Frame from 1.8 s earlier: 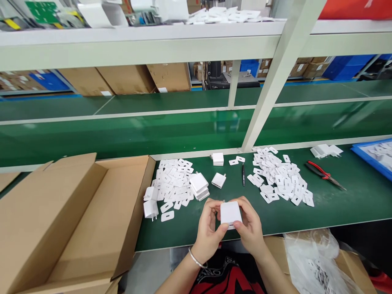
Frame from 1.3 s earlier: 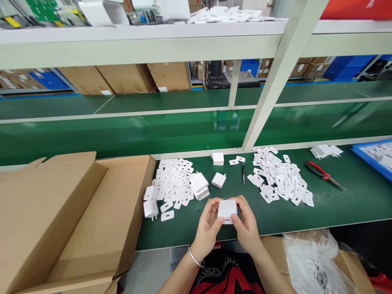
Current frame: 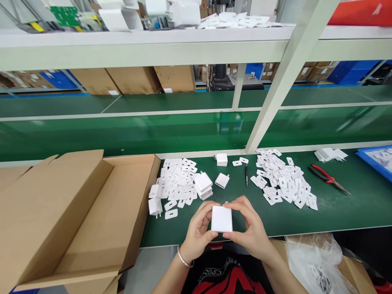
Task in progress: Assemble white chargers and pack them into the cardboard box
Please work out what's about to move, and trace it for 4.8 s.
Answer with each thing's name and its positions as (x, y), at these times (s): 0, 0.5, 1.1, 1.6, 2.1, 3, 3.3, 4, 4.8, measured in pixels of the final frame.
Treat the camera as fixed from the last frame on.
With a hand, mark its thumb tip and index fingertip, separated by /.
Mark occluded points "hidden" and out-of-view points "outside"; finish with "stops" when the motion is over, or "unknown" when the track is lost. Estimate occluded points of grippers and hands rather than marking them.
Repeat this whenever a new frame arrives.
white charger: (222, 219) (202, 179) (222, 201) (237, 208) (236, 211) (232, 208) (229, 199) hidden hidden
stack of white chargers: (203, 185) (201, 190) (216, 198) (222, 202) (222, 201) (217, 200) (217, 200) (110, 216) (83, 208)
left hand: (215, 233)/(220, 207) (201, 186)/(195, 173) (221, 203)/(212, 189) (233, 215)/(228, 199) (225, 221)/(226, 200) (206, 210)/(218, 186) (213, 211)/(215, 195) (114, 229)/(108, 213) (95, 213)/(101, 199)
right hand: (221, 232)/(223, 207) (205, 182)/(201, 168) (223, 199)/(215, 186) (240, 214)/(229, 198) (243, 215)/(236, 201) (228, 210)/(229, 191) (228, 203)/(221, 191) (128, 209)/(110, 204) (124, 257)/(134, 235)

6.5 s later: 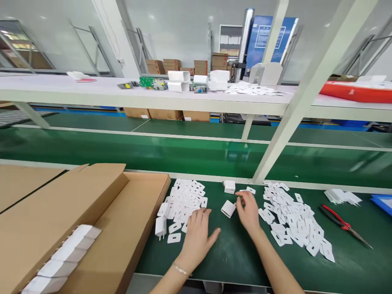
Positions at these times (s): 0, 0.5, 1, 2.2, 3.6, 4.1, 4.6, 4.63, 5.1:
white charger: (228, 208) (224, 210) (216, 222) (216, 225) (225, 226) stops
white charger: (230, 185) (230, 185) (230, 185) (230, 185) (230, 185) (231, 185) (225, 209) (225, 210) (221, 213)
white charger cover plate: (242, 192) (241, 192) (224, 221) (217, 227) hidden hidden hidden hidden hidden
white charger cover plate: (251, 190) (251, 190) (251, 190) (251, 190) (251, 190) (256, 185) (247, 190) (247, 191) (228, 212)
left hand: (213, 224)/(211, 212) (225, 215)/(223, 207) (221, 228)/(218, 211) (209, 227)/(216, 220) (222, 230)/(222, 218) (231, 193)/(233, 182) (223, 213)/(227, 206) (222, 213)/(227, 207) (217, 213)/(223, 209)
right hand: (239, 200)/(233, 197) (242, 192)/(241, 193) (225, 223)/(223, 216) (219, 232)/(217, 218) (243, 204)/(243, 198) (250, 188)/(250, 191) (249, 190)/(243, 190) (247, 192)/(241, 191) (228, 214)/(222, 207)

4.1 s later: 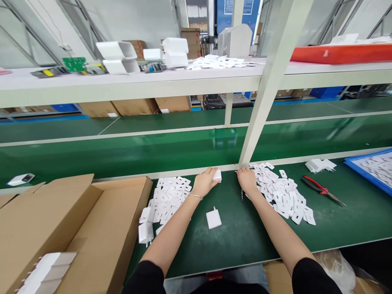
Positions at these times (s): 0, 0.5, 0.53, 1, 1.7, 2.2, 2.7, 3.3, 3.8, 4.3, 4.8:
white charger: (216, 174) (206, 203) (206, 203) (202, 208) (208, 219) (213, 221) (213, 222) (213, 221) (213, 225) (212, 216) (213, 216)
white charger cover plate: (243, 169) (229, 177) (227, 179) (199, 210) (203, 228) hidden hidden hidden hidden hidden hidden
white charger cover plate: hidden hidden hidden hidden hidden hidden hidden hidden (248, 195) (250, 195) (240, 213)
left hand: (218, 182)/(219, 170) (206, 206)/(210, 198) (205, 207)/(210, 199) (200, 208)/(207, 202) (207, 230)/(213, 209) (213, 231)/(212, 217) (214, 229)/(207, 221) (214, 227)/(214, 216) (215, 233)/(214, 219) (213, 220)/(209, 204) (221, 183)/(221, 174)
right hand: (238, 173)/(238, 175) (233, 176)/(228, 177) (231, 179)/(225, 179) (211, 207)/(204, 200) (213, 222)/(211, 207) (218, 228)/(216, 212) (220, 226)/(217, 213) (218, 227)/(217, 214) (219, 230)/(217, 216) (253, 198)/(252, 193) (244, 217)/(241, 210)

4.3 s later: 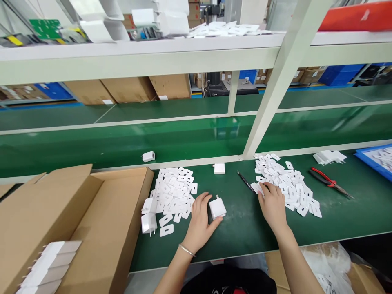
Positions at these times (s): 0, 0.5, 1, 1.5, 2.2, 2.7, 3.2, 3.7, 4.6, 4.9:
white charger: (219, 168) (222, 168) (220, 190) (214, 209) (216, 206) (217, 209) (218, 210) (219, 209) (217, 205) (226, 216)
white charger cover plate: (257, 188) (246, 205) (249, 198) (215, 212) (216, 218) (218, 218) hidden hidden hidden hidden
left hand: (217, 211)/(213, 196) (225, 174)/(225, 165) (216, 186)/(227, 183) (218, 208)/(226, 202) (213, 217)/(214, 195) (216, 217)/(224, 205) (217, 219)/(225, 206) (216, 217)/(225, 205) (209, 208)/(206, 195) (222, 222)/(217, 202)
right hand: (259, 190)/(257, 185) (248, 208)/(245, 202) (251, 204)/(248, 196) (228, 213)/(216, 203) (221, 212)/(219, 199) (219, 216)/(218, 197) (224, 212)/(219, 199) (220, 217)/(218, 198) (221, 206)/(222, 191) (225, 219)/(221, 200)

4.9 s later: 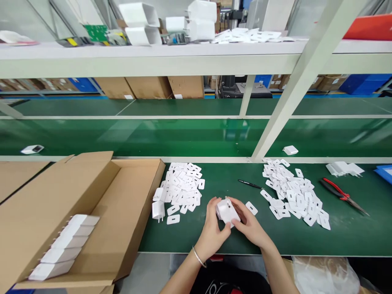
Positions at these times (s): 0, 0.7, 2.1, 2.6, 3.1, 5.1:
white charger: (222, 212) (226, 210) (224, 206) (176, 190) (130, 181) hidden
white charger: (226, 212) (229, 215) (227, 212) (183, 193) (133, 184) hidden
white charger: (231, 214) (233, 221) (229, 219) (186, 197) hidden hidden
left hand: (226, 220)/(222, 200) (232, 229)/(227, 209) (227, 226)/(223, 198) (192, 199)/(171, 176) (141, 181)/(123, 180) (152, 162)/(155, 156)
right hand: (230, 217)/(226, 198) (235, 224)/(231, 204) (230, 222)/(226, 203) (238, 212)/(234, 202) (201, 206)/(198, 195) (202, 226)/(200, 227)

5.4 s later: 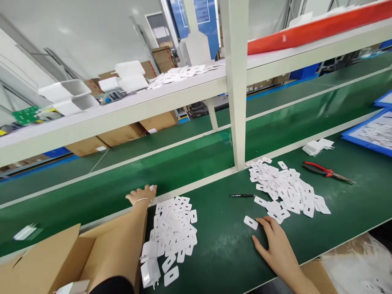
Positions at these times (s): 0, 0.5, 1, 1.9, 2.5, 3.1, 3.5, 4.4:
white charger cover plate: (251, 222) (252, 228) (250, 214) (234, 223) (214, 233) stops
white charger: (151, 189) (173, 179) (159, 243) outside outside outside stops
black tweezers: (241, 195) (241, 195) (241, 195) (224, 209) outside outside outside outside
left hand: (155, 185)/(150, 189) (166, 177)/(175, 175) (160, 223)/(187, 211) outside/(199, 285) outside outside outside outside
right hand: (256, 233)/(256, 219) (251, 235)/(251, 224) (250, 218)/(251, 212) (217, 220)/(218, 224) outside outside unknown

